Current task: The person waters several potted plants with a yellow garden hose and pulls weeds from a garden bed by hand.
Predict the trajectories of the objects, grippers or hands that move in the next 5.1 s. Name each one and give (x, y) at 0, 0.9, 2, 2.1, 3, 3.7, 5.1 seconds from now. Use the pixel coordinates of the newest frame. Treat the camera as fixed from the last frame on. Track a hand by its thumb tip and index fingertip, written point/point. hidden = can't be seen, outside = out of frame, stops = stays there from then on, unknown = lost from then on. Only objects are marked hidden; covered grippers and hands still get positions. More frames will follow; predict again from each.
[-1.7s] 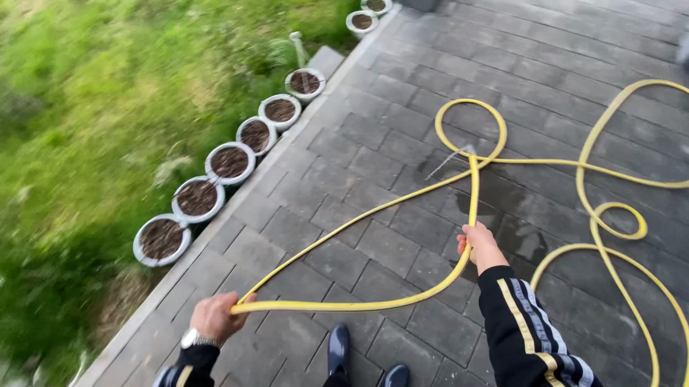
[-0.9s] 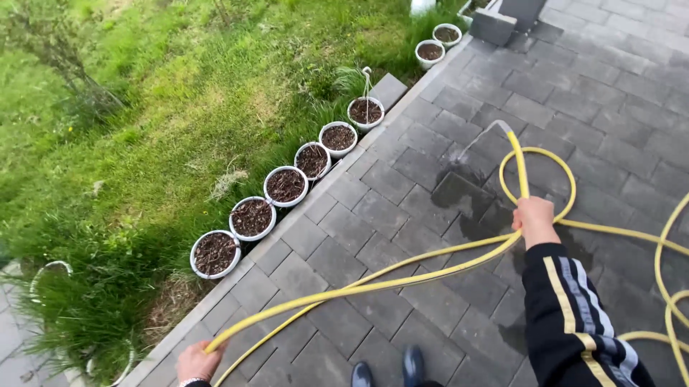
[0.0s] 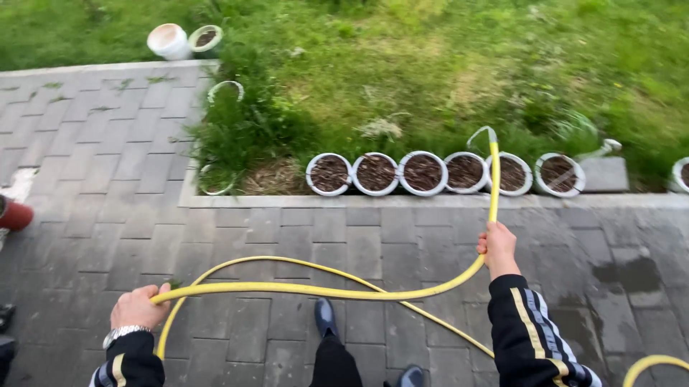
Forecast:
yellow garden hose: (420, 293) (283, 178) (227, 130) (226, 120) (147, 133) (140, 144) (149, 179)
left hand: (168, 287)/(159, 306) (205, 200)/(208, 196) (207, 134)/(209, 135) (207, 134)/(211, 127) (138, 144)/(144, 141) (130, 157)/(137, 152) (134, 194)/(142, 186)
right hand: (488, 225)/(486, 222) (307, 147)/(313, 150) (243, 126)/(242, 127) (228, 126)/(229, 127) (203, 151)/(211, 153) (160, 165)/(166, 167) (142, 186)/(151, 186)

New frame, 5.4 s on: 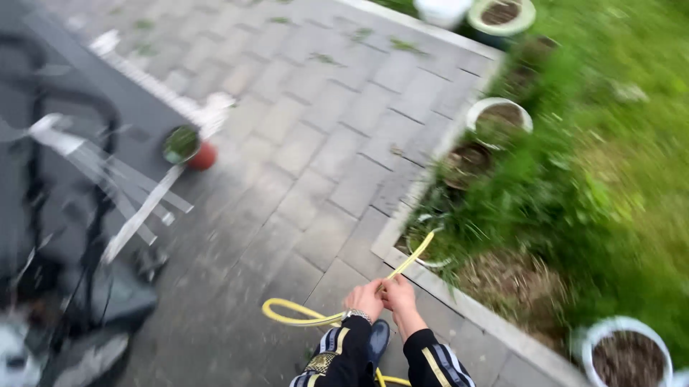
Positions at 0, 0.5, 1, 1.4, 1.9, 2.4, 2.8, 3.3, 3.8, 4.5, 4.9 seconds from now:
yellow garden hose: (398, 270) (308, 238) (231, 172) (223, 143) (221, 130) stops
left hand: (379, 292)/(385, 283) (312, 263)/(299, 252) (260, 212)/(244, 195) (251, 160)/(239, 155) (246, 145)/(236, 139) (237, 146)/(229, 138) (232, 145)/(229, 137) (239, 142)/(236, 139) stops
right hand: (384, 283)/(384, 278) (304, 257)/(314, 229) (240, 182)/(235, 172) (236, 152)/(230, 150) (230, 135)/(226, 134) stops

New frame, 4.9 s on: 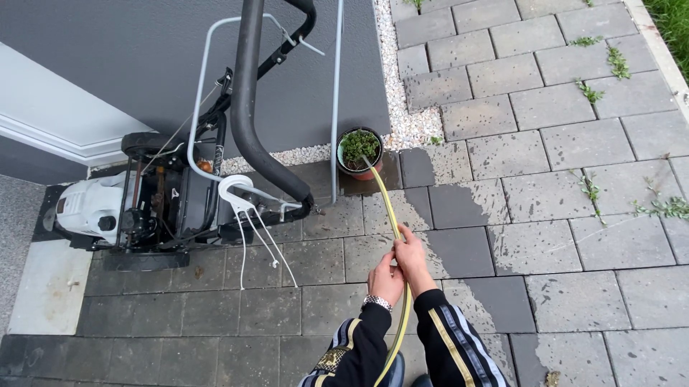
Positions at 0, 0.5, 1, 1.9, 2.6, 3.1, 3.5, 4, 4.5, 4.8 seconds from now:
yellow garden hose: (395, 229) (402, 234) (511, 305) outside outside outside outside outside outside outside
left hand: (397, 267)/(398, 252) (404, 271)/(403, 256) (463, 346)/(475, 328) outside outside outside outside outside outside outside
right hand: (397, 241)/(397, 226) (401, 247)/(403, 229) (493, 317)/(496, 303) outside outside outside outside outside outside outside

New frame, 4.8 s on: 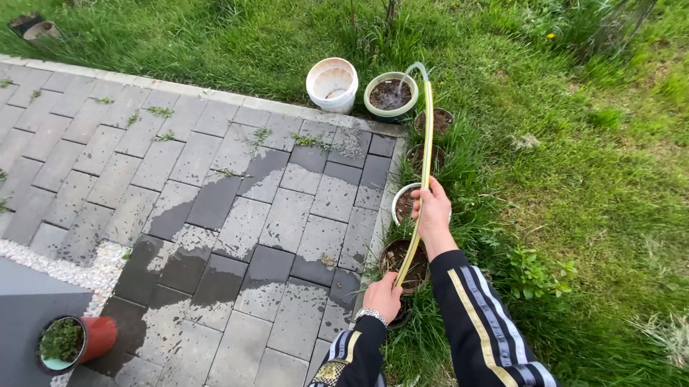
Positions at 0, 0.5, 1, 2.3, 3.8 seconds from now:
yellow garden hose: (425, 181) (432, 187) (450, 219) (465, 283) (458, 338)
left hand: (398, 287)/(396, 277) (396, 289)/(396, 281) (400, 315)/(401, 308) (424, 372)/(425, 361) outside/(453, 386)
right hand: (421, 191)/(428, 176) (428, 195)/(434, 180) (443, 229)/(453, 212) (462, 295)/(464, 279) (453, 336)/(454, 324)

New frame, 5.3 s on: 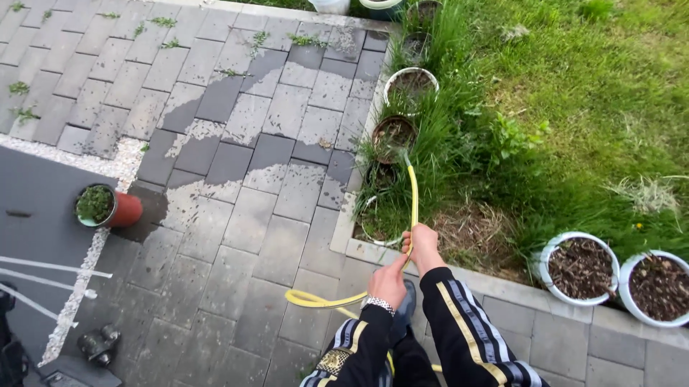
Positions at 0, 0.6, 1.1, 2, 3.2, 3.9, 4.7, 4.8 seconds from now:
yellow garden hose: (413, 224) (413, 275) (421, 297) (498, 277) (500, 239) (483, 226) stops
small clump of weeds: hidden hidden hidden hidden hidden (467, 168) (443, 167) (444, 172)
left hand: (400, 272)/(410, 255) (403, 333)/(413, 314) (419, 352)/(425, 333) (475, 327)/(485, 314) (509, 209)/(502, 209) (477, 178)/(474, 176) (448, 177)/(446, 179) (455, 182)/(452, 185)
right hand: (416, 231)/(416, 227) (414, 280)/(415, 278) (425, 309)/(418, 307) (495, 283)/(488, 281) (516, 211)/(511, 211) (491, 205)/(487, 204) (494, 200)/(490, 201) (496, 200)/(492, 200)

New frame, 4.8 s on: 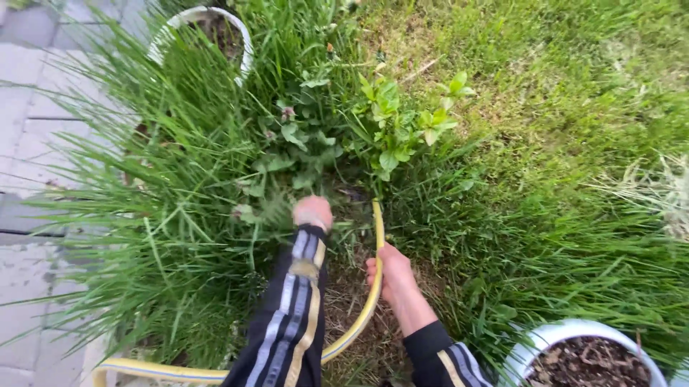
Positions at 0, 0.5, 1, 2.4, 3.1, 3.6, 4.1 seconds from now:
yellow garden hose: (372, 297) (377, 291) (381, 315) (358, 311) (363, 319) (369, 340) (120, 363)
broad-leaved weed clump: (304, 138) (304, 138) (304, 124) (292, 263) hidden hidden hidden
handful of leafy weeds: hidden hidden hidden hidden (298, 235) (368, 296) hidden
left hand: (323, 212)/(322, 216) (335, 216)/(330, 214) (323, 166)/(340, 155) (275, 302)/(276, 302) (327, 246)/(324, 249) (361, 311)/(359, 308) (439, 198)/(388, 162)
right hand: (382, 249)/(383, 244) (389, 243)/(387, 240) (383, 261)/(387, 256) (367, 261)/(371, 258) (374, 270)/(380, 267) (381, 286)/(384, 276) (377, 290)/(384, 279)

